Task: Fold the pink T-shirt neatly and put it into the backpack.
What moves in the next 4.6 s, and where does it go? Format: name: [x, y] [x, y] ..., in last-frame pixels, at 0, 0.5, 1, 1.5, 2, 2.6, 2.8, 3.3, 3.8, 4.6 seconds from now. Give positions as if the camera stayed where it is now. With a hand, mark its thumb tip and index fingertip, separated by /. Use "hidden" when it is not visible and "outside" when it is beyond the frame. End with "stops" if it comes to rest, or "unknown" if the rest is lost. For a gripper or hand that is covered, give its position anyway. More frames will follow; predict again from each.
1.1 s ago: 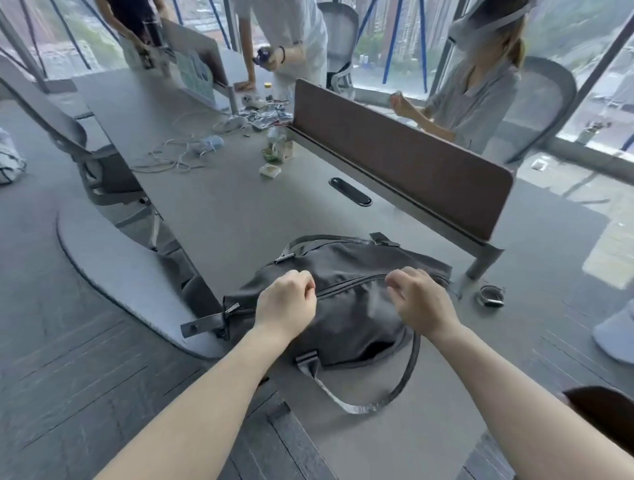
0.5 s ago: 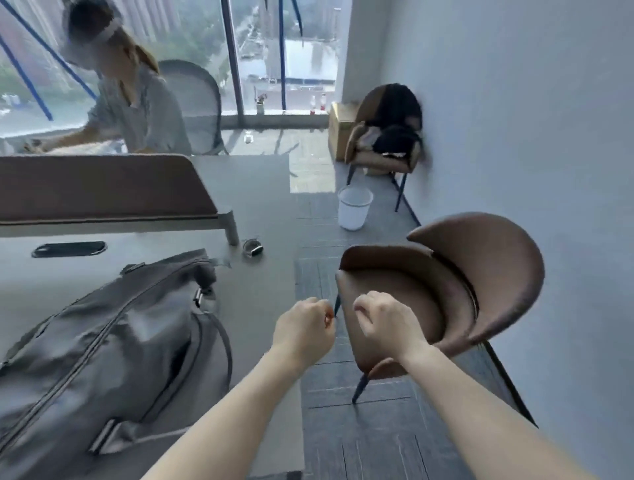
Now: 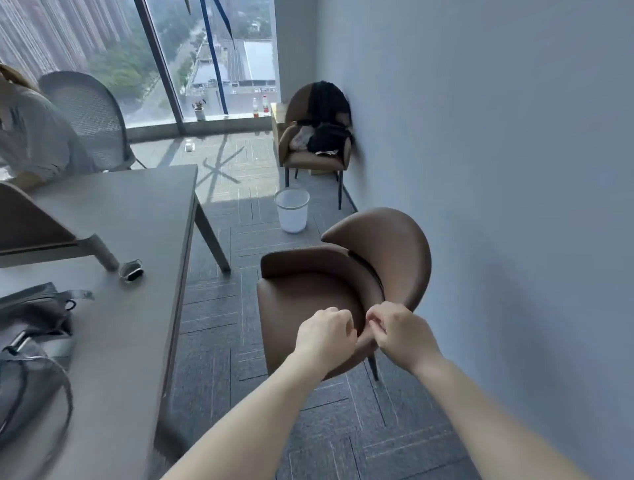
brown leather armchair: [342, 287] [342, 287] [342, 287] [342, 287] [348, 284] [330, 290] [314, 294] [274, 302] [234, 306] [213, 311]
left hand: [353, 324]/[350, 326] [400, 253]/[397, 257] [406, 221]/[402, 226] [429, 221]/[417, 225] [421, 223]/[399, 230] [402, 238]/[373, 234] [383, 243]/[357, 241] [338, 255]/[311, 250] [283, 260]/[256, 255] [241, 268]/[215, 271]
right hand: [375, 317]/[370, 320] [423, 252]/[419, 254] [415, 211]/[412, 215] [426, 210]/[409, 212] [417, 223]/[397, 228] [394, 229]/[377, 234] [377, 234]/[359, 238] [334, 243]/[316, 246] [280, 246]/[262, 251] [240, 253]/[223, 259]

